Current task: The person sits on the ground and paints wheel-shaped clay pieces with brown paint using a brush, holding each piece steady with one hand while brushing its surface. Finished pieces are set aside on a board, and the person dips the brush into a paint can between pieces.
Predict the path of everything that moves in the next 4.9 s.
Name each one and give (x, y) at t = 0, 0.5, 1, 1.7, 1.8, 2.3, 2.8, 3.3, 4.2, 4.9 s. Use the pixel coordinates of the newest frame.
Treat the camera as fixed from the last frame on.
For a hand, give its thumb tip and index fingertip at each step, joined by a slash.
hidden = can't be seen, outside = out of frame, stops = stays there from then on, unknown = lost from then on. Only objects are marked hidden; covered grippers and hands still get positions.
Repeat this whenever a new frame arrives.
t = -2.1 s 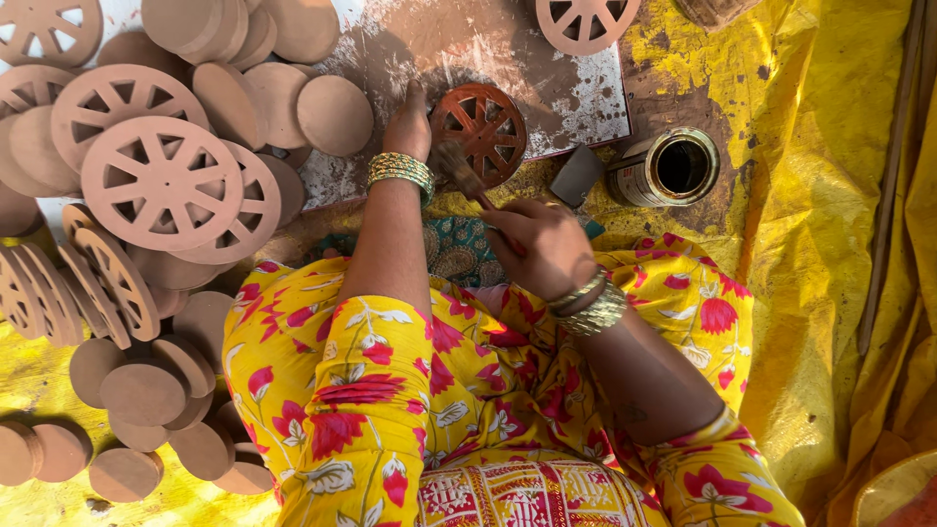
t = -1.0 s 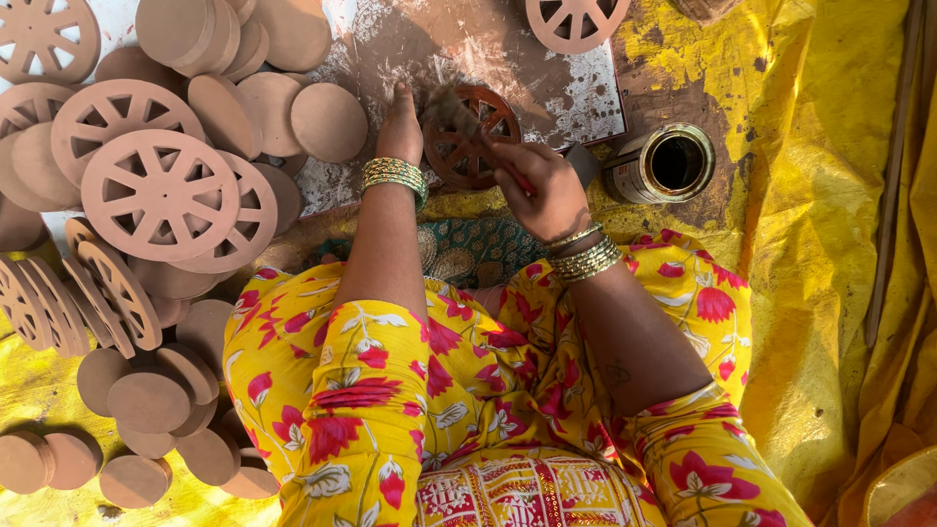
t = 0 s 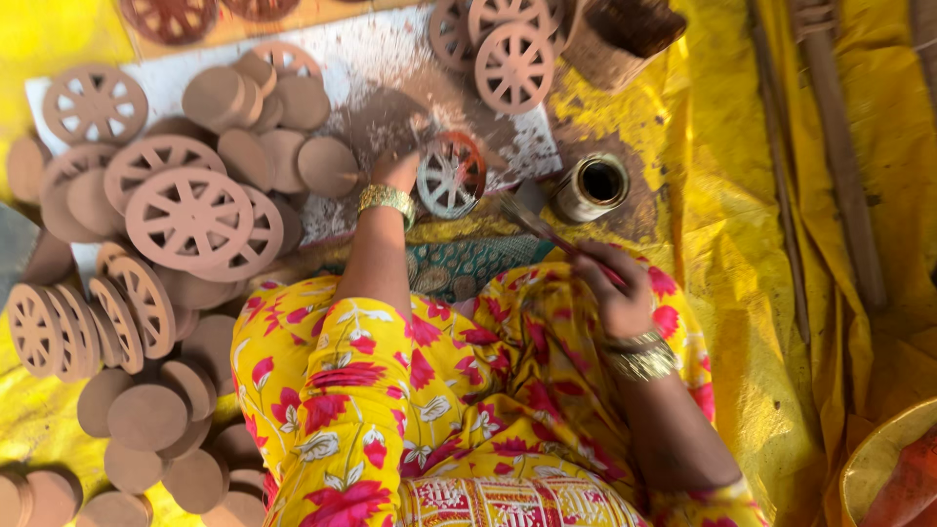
paintbrush with red handle: (559, 240) (583, 241) (565, 280) (567, 286) (571, 286) (573, 330) (547, 369) (541, 376) (599, 201) (678, 134)
dark brown painted spoked wheel: (451, 174) (451, 150) (476, 191) (464, 177) (459, 168) (412, 45) outside outside stops
left hand: (423, 136)/(421, 134) (436, 151)/(428, 115) (417, 227)/(451, 189) (424, 224)/(435, 170) (423, 206)/(422, 155) (377, 87)/(354, 58) outside outside (156, 287)/(149, 267) (157, 417)/(158, 395)
right hand: (583, 266)/(580, 249) (619, 274)/(611, 258) (590, 306)/(585, 286) (590, 314)/(588, 293) (593, 313)/(590, 293) (598, 356)/(595, 338) (581, 385)/(576, 369) (575, 386)/(571, 373) (630, 212)/(612, 205) (729, 165)/(704, 158)

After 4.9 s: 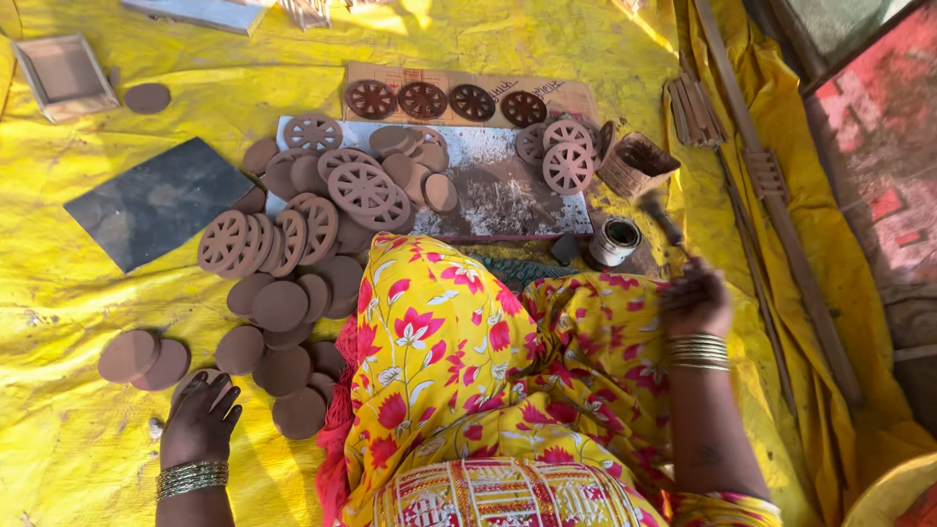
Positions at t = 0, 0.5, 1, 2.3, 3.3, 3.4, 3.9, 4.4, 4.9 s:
paintbrush with red handle: (676, 242) (792, 190) (838, 305) (615, 265) (586, 299) (583, 302) (585, 304) (607, 282) (648, 278)
pale clay spoked wheel: (568, 167) (568, 167) (568, 167) (568, 167) (568, 167) (568, 167) (568, 185) (524, 178) (494, 207)
left hand: (201, 389)/(205, 375) (257, 335)/(256, 318) (243, 349)/(244, 331) (266, 324)/(264, 314) (490, 210)/(481, 210) (500, 208)/(488, 204) (529, 218)/(519, 217) (466, 227)/(463, 223) (464, 230)/(461, 227)
right hand: (716, 268)/(697, 261) (852, 230)/(823, 222) (884, 356)/(858, 343) (652, 277)/(639, 274) (619, 313)/(598, 305) (616, 315)/(594, 308) (621, 317)/(599, 310) (638, 296)/(623, 292) (668, 292)/(660, 285)

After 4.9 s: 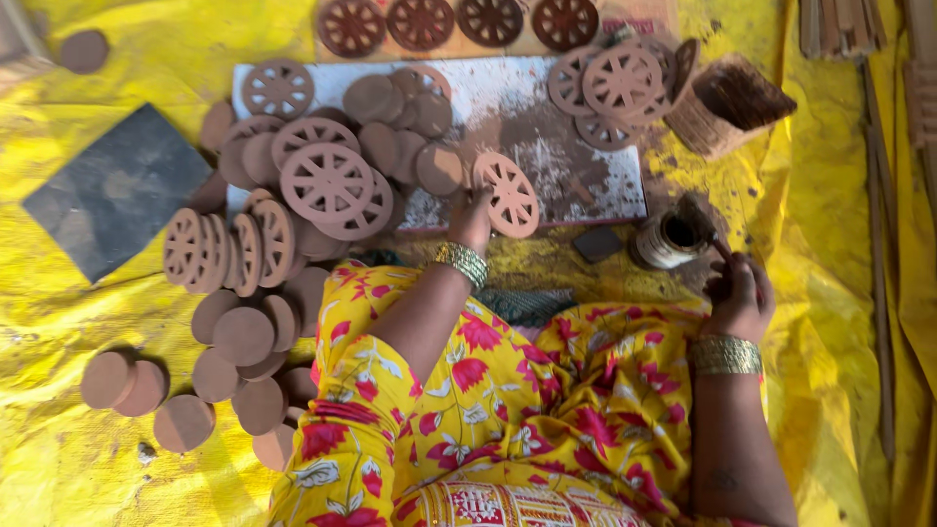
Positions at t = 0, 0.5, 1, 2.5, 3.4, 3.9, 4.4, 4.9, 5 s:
paintbrush with red handle: (720, 246) (728, 265) (710, 247) (707, 251) (708, 251) (738, 263) stops
left hand: (488, 185)/(487, 179) (504, 198)/(494, 196) (494, 196)/(492, 187) (501, 201)/(497, 200) stops
right hand: (746, 267)/(736, 256) (749, 277)/(747, 275) (716, 232)/(719, 238) (727, 245)/(718, 246) (730, 246)/(718, 248) (775, 261)/(761, 261) (775, 266)/(763, 264) stops

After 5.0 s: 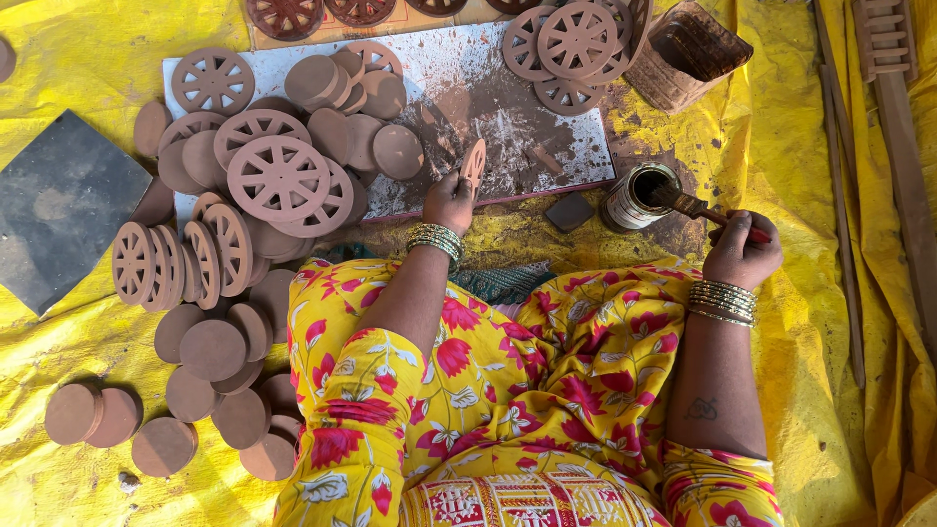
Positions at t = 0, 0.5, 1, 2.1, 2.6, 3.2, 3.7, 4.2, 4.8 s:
paintbrush with red handle: (710, 215) (712, 213) (702, 217) (683, 117) (571, 177) (530, 191) (540, 184) (550, 176) (554, 181)
pale clay spoked wheel: (473, 168) (477, 168) (472, 171) (474, 155) (493, 160) (480, 162) (485, 154) (485, 148) (499, 153)
left hand: (466, 178)/(469, 173) (468, 180)/(468, 173) (460, 180)/(456, 162) (479, 172)/(466, 166) (478, 177)/(473, 164) (470, 177)/(460, 164) (471, 171)/(463, 162) (475, 173)/(472, 152) (475, 177)/(478, 155)
right hand: (746, 214)/(736, 214) (740, 212)/(728, 212) (731, 214)/(722, 215) (719, 167)/(691, 152) (619, 214)/(584, 180) (536, 217)/(536, 205) (551, 199)/(542, 191) (558, 193)/(553, 177) (562, 199)/(558, 181)

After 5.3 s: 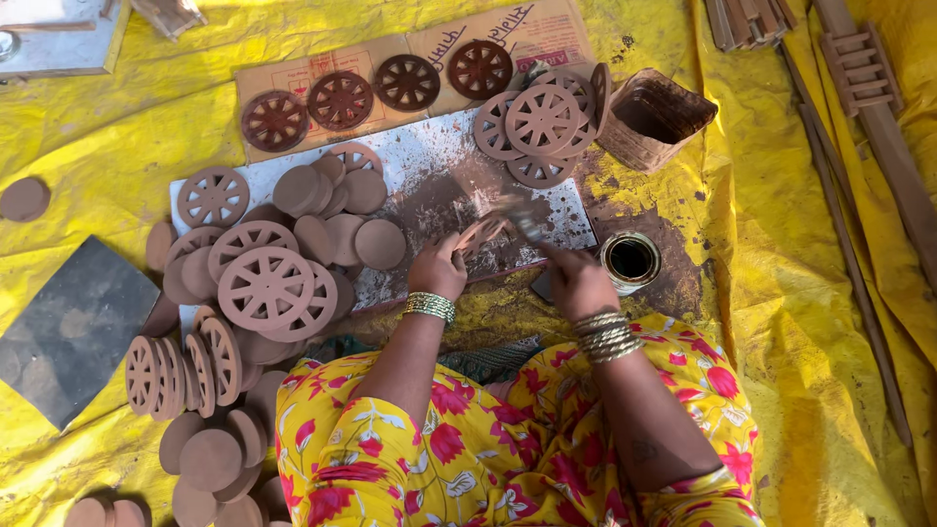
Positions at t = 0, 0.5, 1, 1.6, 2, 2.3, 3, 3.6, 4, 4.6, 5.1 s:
paintbrush with red handle: (542, 244) (536, 251) (540, 244) (538, 244) (540, 238) (537, 243) (537, 244) (528, 245) (516, 251) (510, 255) (507, 264)
pale clay spoked wheel: (482, 233) (478, 228) (482, 236) (477, 231) (479, 233) (477, 233) (475, 233) (471, 235) (464, 239) stops
left hand: (457, 253)/(457, 232) (456, 250)/(456, 229) (466, 251)/(456, 229) (462, 239)/(458, 227) (460, 238)/(454, 228) (459, 240)/(453, 227) (455, 240)/(451, 228) (456, 242)/(447, 230) (465, 249)/(445, 222) (456, 251)/(434, 206) (458, 250)/(431, 205)
right hand: (548, 263)/(540, 245) (551, 267)/(540, 250) (550, 266)/(542, 248) (551, 264)/(545, 246) (551, 262)/(544, 243) (550, 259)/(544, 244) (548, 260)/(543, 245) (542, 265)/(535, 246) (529, 273)/(520, 251) (523, 277)/(514, 257) (524, 277)/(513, 259)

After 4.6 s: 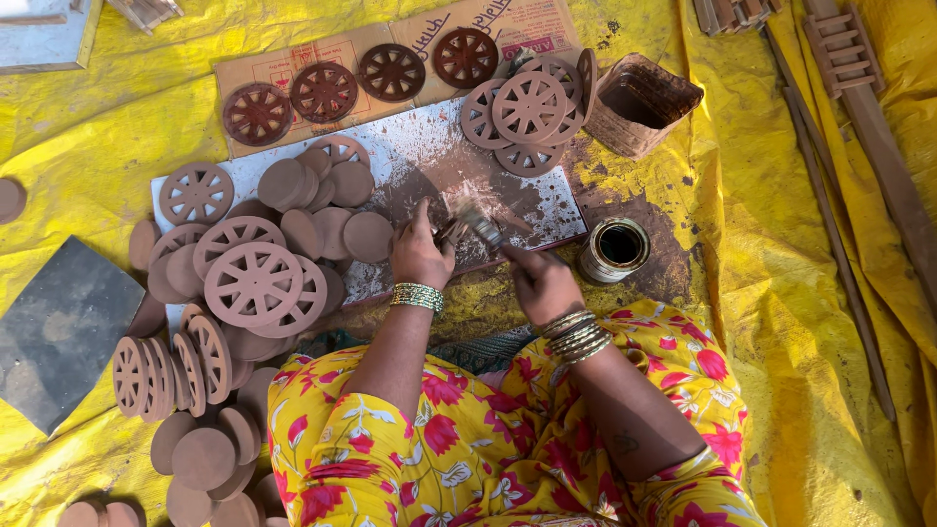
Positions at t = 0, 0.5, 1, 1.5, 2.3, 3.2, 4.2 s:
left hand: (447, 243)/(423, 198) (449, 241)/(420, 197) (442, 242)/(421, 197) (442, 240)/(419, 198) (443, 241)/(428, 200) (443, 244)/(428, 203) (450, 248)/(437, 212)

